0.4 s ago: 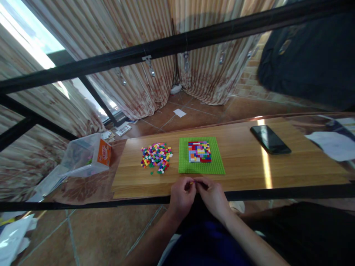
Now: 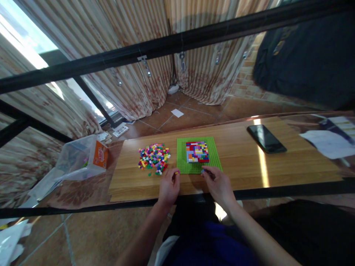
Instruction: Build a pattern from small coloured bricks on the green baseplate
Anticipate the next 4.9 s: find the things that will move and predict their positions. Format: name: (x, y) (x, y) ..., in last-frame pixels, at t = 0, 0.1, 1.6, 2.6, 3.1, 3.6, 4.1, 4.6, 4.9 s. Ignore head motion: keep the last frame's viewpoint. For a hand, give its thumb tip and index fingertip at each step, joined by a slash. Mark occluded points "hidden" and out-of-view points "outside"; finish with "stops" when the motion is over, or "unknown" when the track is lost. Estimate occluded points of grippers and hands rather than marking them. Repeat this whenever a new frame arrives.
small light blue brick: (203, 171) (203, 170) (194, 158) hidden hidden hidden hidden hidden hidden
small pink brick: hidden hidden hidden hidden hidden (180, 172) (198, 160) (196, 157) (195, 157)
right hand: (203, 172)/(200, 168) (203, 170)/(200, 167) (196, 159)/(193, 159) (196, 163)/(191, 159) (180, 173)/(176, 173) (182, 173)/(180, 174) (200, 164)/(198, 162) (199, 159)/(196, 158) (196, 157)/(194, 157)

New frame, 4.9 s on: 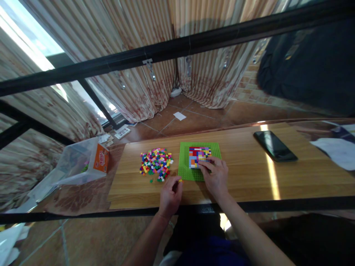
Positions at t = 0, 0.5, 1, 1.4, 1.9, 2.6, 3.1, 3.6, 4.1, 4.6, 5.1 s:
small green brick: hidden hidden hidden hidden hidden hidden hidden (185, 175) (200, 167) (196, 165) (197, 164)
right hand: (201, 164)/(198, 164) (202, 165)/(200, 165) (201, 164)/(198, 164) (200, 163)/(198, 163) (201, 159)/(206, 152) (201, 160)/(205, 152) (183, 180)/(178, 176) (189, 178)/(183, 174) (203, 169)/(199, 169) (199, 165)/(198, 165) (199, 164)/(199, 164)

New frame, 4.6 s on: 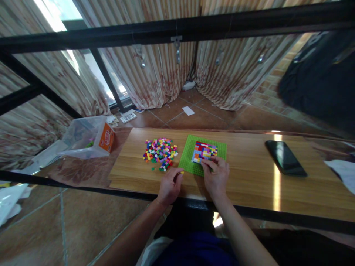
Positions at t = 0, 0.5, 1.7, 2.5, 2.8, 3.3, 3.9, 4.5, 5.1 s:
small yellow brick: (182, 173) (182, 173) (183, 173) (193, 173) (208, 164) (203, 158) hidden hidden hidden
right hand: (204, 162)/(202, 162) (204, 161)/(203, 161) (198, 173)/(192, 166) (195, 175)/(192, 170) (209, 166)/(206, 163) (206, 160)/(204, 159) (205, 158)/(204, 158) (207, 158)/(208, 154) (207, 161)/(211, 151)

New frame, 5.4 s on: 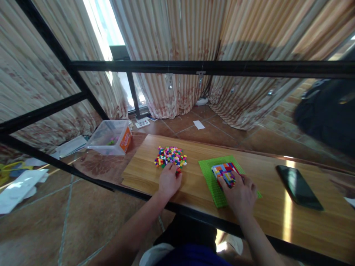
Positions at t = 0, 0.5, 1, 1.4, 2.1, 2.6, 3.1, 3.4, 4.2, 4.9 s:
small red brick: hidden hidden hidden hidden (201, 171) (212, 173) (214, 174) (215, 174) (212, 173) hidden
left hand: (180, 173)/(180, 169) (178, 171)/(180, 171) (181, 168)/(184, 169) (181, 172)/(185, 173) (198, 172)/(201, 175) (208, 175)/(212, 175) (213, 174)/(213, 176) (214, 175)/(211, 175) (211, 173)/(211, 175) (181, 172)/(184, 172)
right hand: (221, 177)/(232, 172) (244, 188)/(246, 184) (266, 192)/(263, 190) (267, 190)/(264, 189) (268, 190)/(264, 188) (269, 191)/(264, 189) stops

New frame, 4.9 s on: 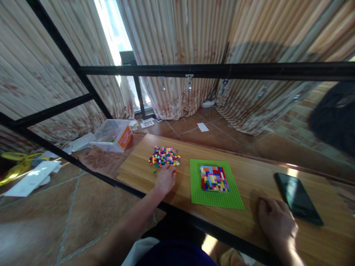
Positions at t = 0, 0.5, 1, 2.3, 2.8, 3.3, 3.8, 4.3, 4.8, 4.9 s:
left hand: (173, 173)/(177, 172) (177, 173)/(180, 174) (200, 180)/(203, 182) (204, 177)/(202, 179) (204, 177)/(203, 178) (217, 194)/(207, 167) (201, 186)/(203, 167) (162, 178)/(165, 175) (165, 178)/(167, 180) (165, 178)/(167, 180)

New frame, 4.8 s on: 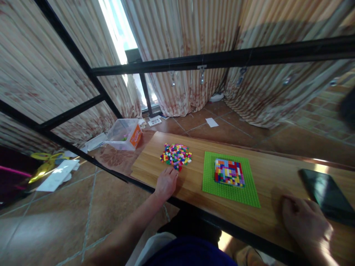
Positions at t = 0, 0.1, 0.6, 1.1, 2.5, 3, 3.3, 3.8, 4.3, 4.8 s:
small white brick: hidden hidden (181, 172) (185, 171) (202, 171) (214, 170) (219, 171) stops
left hand: (176, 175)/(179, 177) (177, 175)/(179, 177) (181, 173)/(184, 173) (184, 171)/(187, 172) (199, 170)/(204, 169) (211, 173)/(215, 171) (216, 173)/(220, 175) (217, 172)/(220, 172) stops

